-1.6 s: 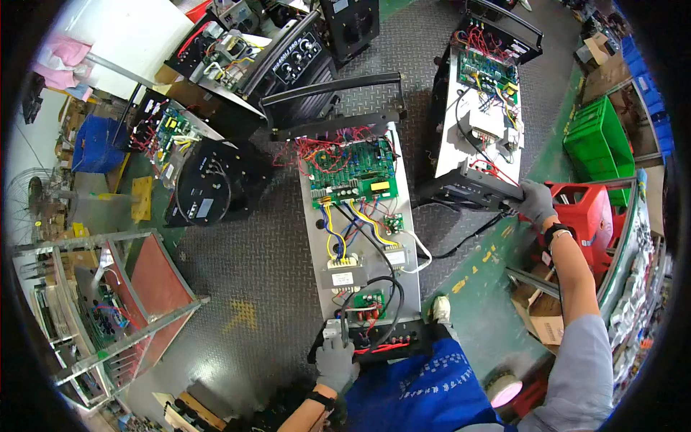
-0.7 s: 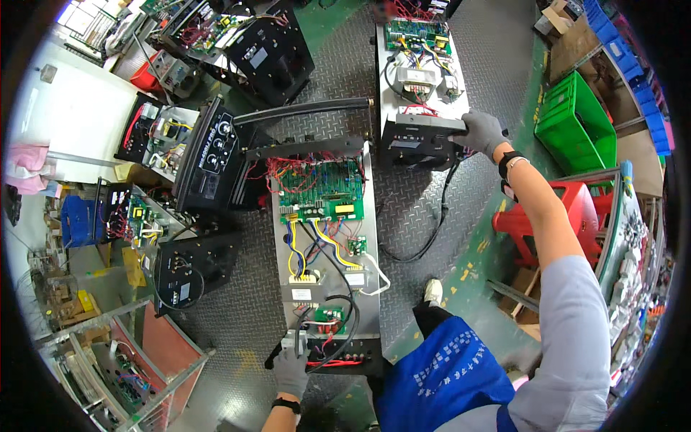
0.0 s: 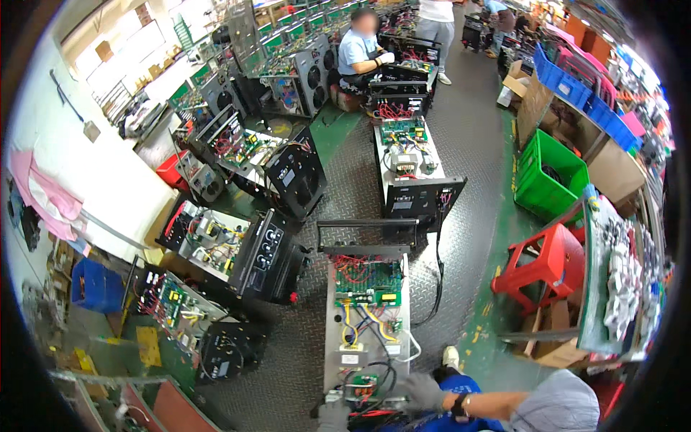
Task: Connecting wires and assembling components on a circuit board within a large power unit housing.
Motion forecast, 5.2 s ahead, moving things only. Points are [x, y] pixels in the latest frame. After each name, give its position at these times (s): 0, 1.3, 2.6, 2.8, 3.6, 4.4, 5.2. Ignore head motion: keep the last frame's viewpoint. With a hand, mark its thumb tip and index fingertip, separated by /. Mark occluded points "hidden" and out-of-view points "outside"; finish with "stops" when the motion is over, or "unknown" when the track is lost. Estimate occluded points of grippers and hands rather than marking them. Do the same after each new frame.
open power unit with green circuit board and white looped wire: [367, 319] [390, 344] [371, 340] [377, 346] [395, 309] stops
long black power cord: [439, 281] [439, 281] [439, 281] [439, 281] [439, 281] [444, 257] [477, 199]
left hand: [349, 413]/[344, 403] [336, 415]/[337, 411] [372, 407]/[364, 399] [431, 394]/[422, 385] [472, 256]/[461, 252] [437, 235]/[441, 243] [487, 176]/[492, 182]
right hand: [397, 409]/[396, 384] outside/[382, 431] [496, 416]/[496, 411] [519, 416]/[520, 413] [520, 289]/[518, 288] [506, 214]/[502, 216] [484, 172]/[493, 178]

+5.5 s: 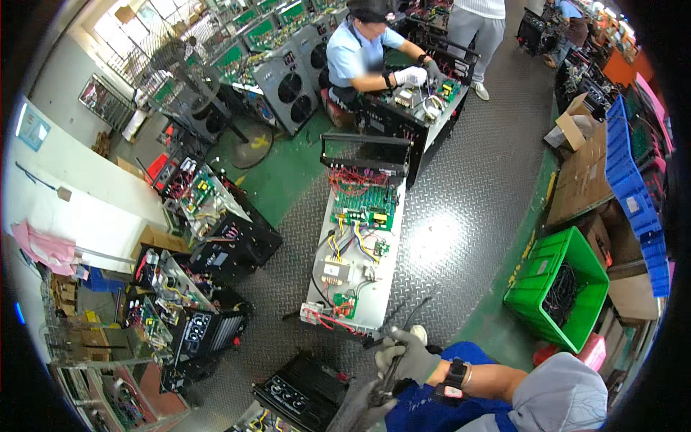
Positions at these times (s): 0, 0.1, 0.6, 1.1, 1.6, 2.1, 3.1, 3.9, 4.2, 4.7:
open power unit with green circuit board and white looped wire: [297, 402] [297, 402] [297, 402] [297, 402] [297, 402] [297, 402] [297, 402] [297, 402] [297, 402] [285, 423]
open power unit with green circuit board and long cord: [356, 243] [356, 243] [356, 243] [361, 254] [361, 250] [334, 246] [306, 197] [284, 199] stops
long black power cord: [391, 367] [376, 368] [354, 291] [374, 289] [349, 357] [359, 357] [310, 217] [304, 218] [304, 218] hidden
left hand: [395, 401]/[387, 379] [356, 390]/[347, 374] [301, 316]/[298, 303] [329, 350]/[327, 333] [335, 354]/[329, 347] [341, 351]/[338, 350] [324, 263]/[319, 253] [353, 386]/[330, 390] [337, 405]/[320, 415] [353, 387]/[333, 395]
right hand: [392, 335]/[388, 346] [402, 316]/[392, 327] [423, 290]/[410, 295] [406, 253]/[413, 250] [397, 163]/[406, 158] [355, 162]/[360, 154] [353, 261]/[344, 236] [363, 342]/[343, 323] [397, 324]/[386, 301] [387, 377]/[367, 360]

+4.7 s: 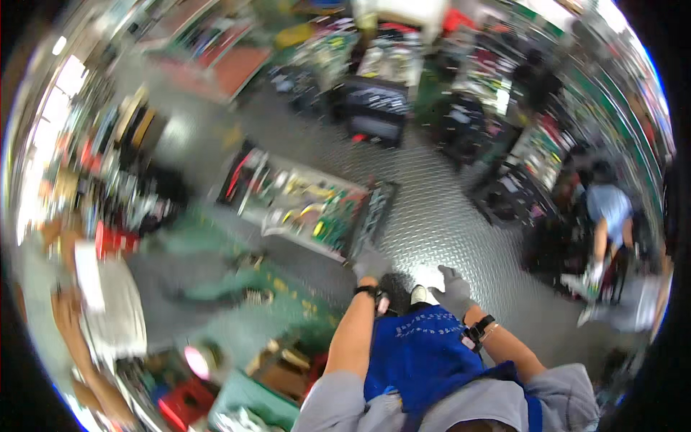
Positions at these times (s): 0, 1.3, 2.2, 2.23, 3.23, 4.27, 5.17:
open power unit with green circuit board and white looped wire: [308, 205] [336, 242] [349, 250] [351, 248] [349, 250] [398, 263] [447, 270]
left hand: [389, 262]/[367, 246] [296, 307]/[289, 301] [272, 261]/[267, 253] [270, 260]/[264, 252] [275, 243]/[273, 233] [322, 285]/[321, 275] [259, 279]/[259, 271]
right hand: [429, 290]/[440, 267] [413, 279]/[432, 261] [419, 309]/[439, 301] [420, 309]/[439, 302] [396, 342]/[422, 335] [408, 303]/[425, 294] [374, 281]/[402, 280]

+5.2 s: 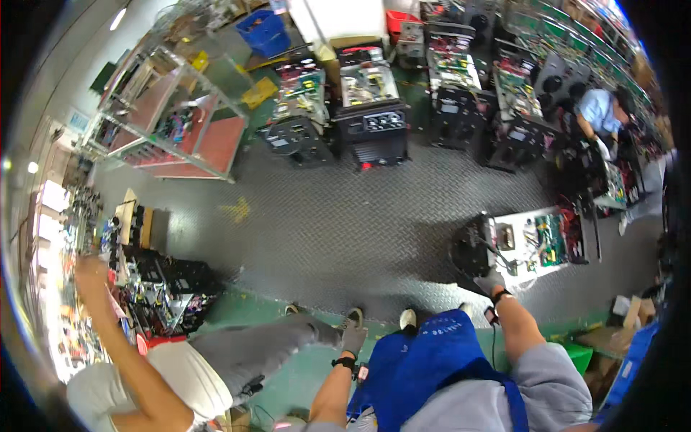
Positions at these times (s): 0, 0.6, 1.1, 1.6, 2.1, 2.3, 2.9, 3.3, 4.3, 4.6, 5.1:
open power unit with green circuit board and white looped wire: [524, 243] [504, 252] stops
open power unit with loose red and blue wires: [297, 113] [297, 113] [297, 113] [297, 113] [297, 113] [297, 113] [297, 113] [297, 113] [307, 107] [302, 115] [307, 160]
left hand: [363, 331]/[356, 324] [342, 319]/[332, 315] [368, 362]/[365, 360] [271, 356]/[275, 357] [286, 362]/[291, 361] [273, 367]/[275, 367] [204, 353]/[205, 350] [185, 319]/[186, 319] [185, 258]/[185, 255] [190, 257]/[191, 254] [225, 269]/[230, 265]
right hand: [472, 280]/[489, 268] [487, 273]/[490, 269] [374, 206]/[375, 205] [268, 251]/[272, 251] [270, 247]/[278, 241] [246, 248]/[250, 245] [268, 272]/[272, 271] [232, 311]/[242, 309] [301, 143]/[312, 130] [293, 153]/[303, 139] [294, 209]/[303, 197]

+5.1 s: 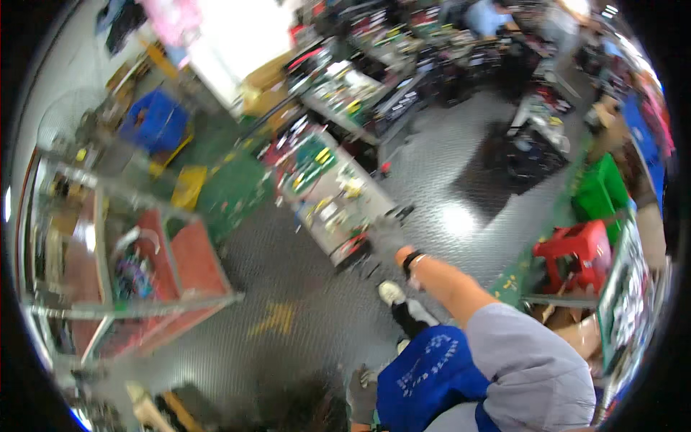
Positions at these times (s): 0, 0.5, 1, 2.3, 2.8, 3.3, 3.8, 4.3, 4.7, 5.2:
open power unit with loose red and blue wires: [333, 197] [376, 247] [406, 289] [421, 338] [429, 363] [435, 368] [446, 381] [460, 387] [462, 391] [466, 391]
thick black coiled power cord: [502, 349] [502, 349] [502, 349] [502, 349] [502, 349] [502, 349] [502, 349] [502, 349] [502, 349] [535, 354]
left hand: [371, 377]/[364, 370] [377, 330]/[359, 315] [327, 252]/[306, 220] [334, 318]/[318, 318] [340, 374]/[323, 372] [342, 399]/[323, 399] [363, 427]/[345, 429] outside outside outside
right hand: [373, 253]/[369, 233] [420, 319]/[413, 298] [447, 371]/[443, 355] [479, 387]/[474, 379] [500, 383]/[494, 381] [509, 382]/[500, 381] [522, 374]/[516, 374] [534, 358]/[528, 360] [536, 354]/[529, 358] [545, 371]/[549, 358]

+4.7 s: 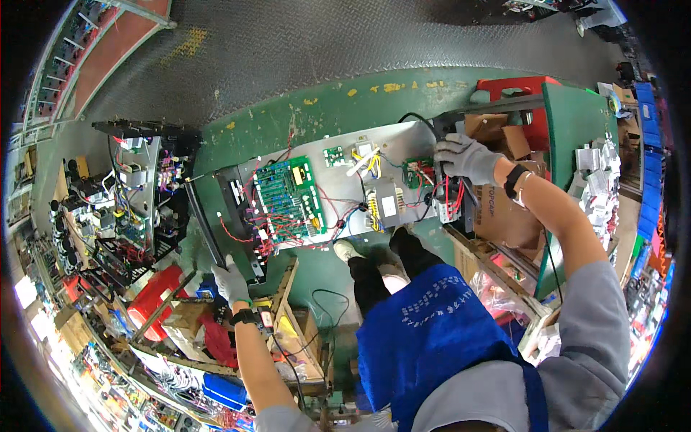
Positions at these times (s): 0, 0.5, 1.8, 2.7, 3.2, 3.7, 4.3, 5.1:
open power unit with loose red and blue wires: [340, 189] [340, 187] [318, 135] [315, 148] [315, 144] [321, 158] stops
thick black coiled power cord: [421, 122] [458, 156] [488, 140] [485, 93] [494, 138] [478, 193] hidden hidden
black sleeved wire with white connector: hidden hidden [422, 195] [422, 195] [422, 195] [422, 195] [389, 233] [339, 194]
left hand: [227, 256]/[219, 266] [230, 263]/[207, 267] [219, 246]/[201, 260] [214, 262]/[202, 265] [208, 272]/[198, 274] [268, 269]/[249, 279] [365, 275]/[366, 260] [304, 217]/[322, 206]
right hand: [462, 173]/[449, 172] [471, 214]/[482, 195] [495, 164]/[491, 148] [507, 111]/[503, 93] [493, 110]/[491, 98] [438, 218]/[444, 208] [432, 235]/[417, 230] [357, 208]/[349, 204]

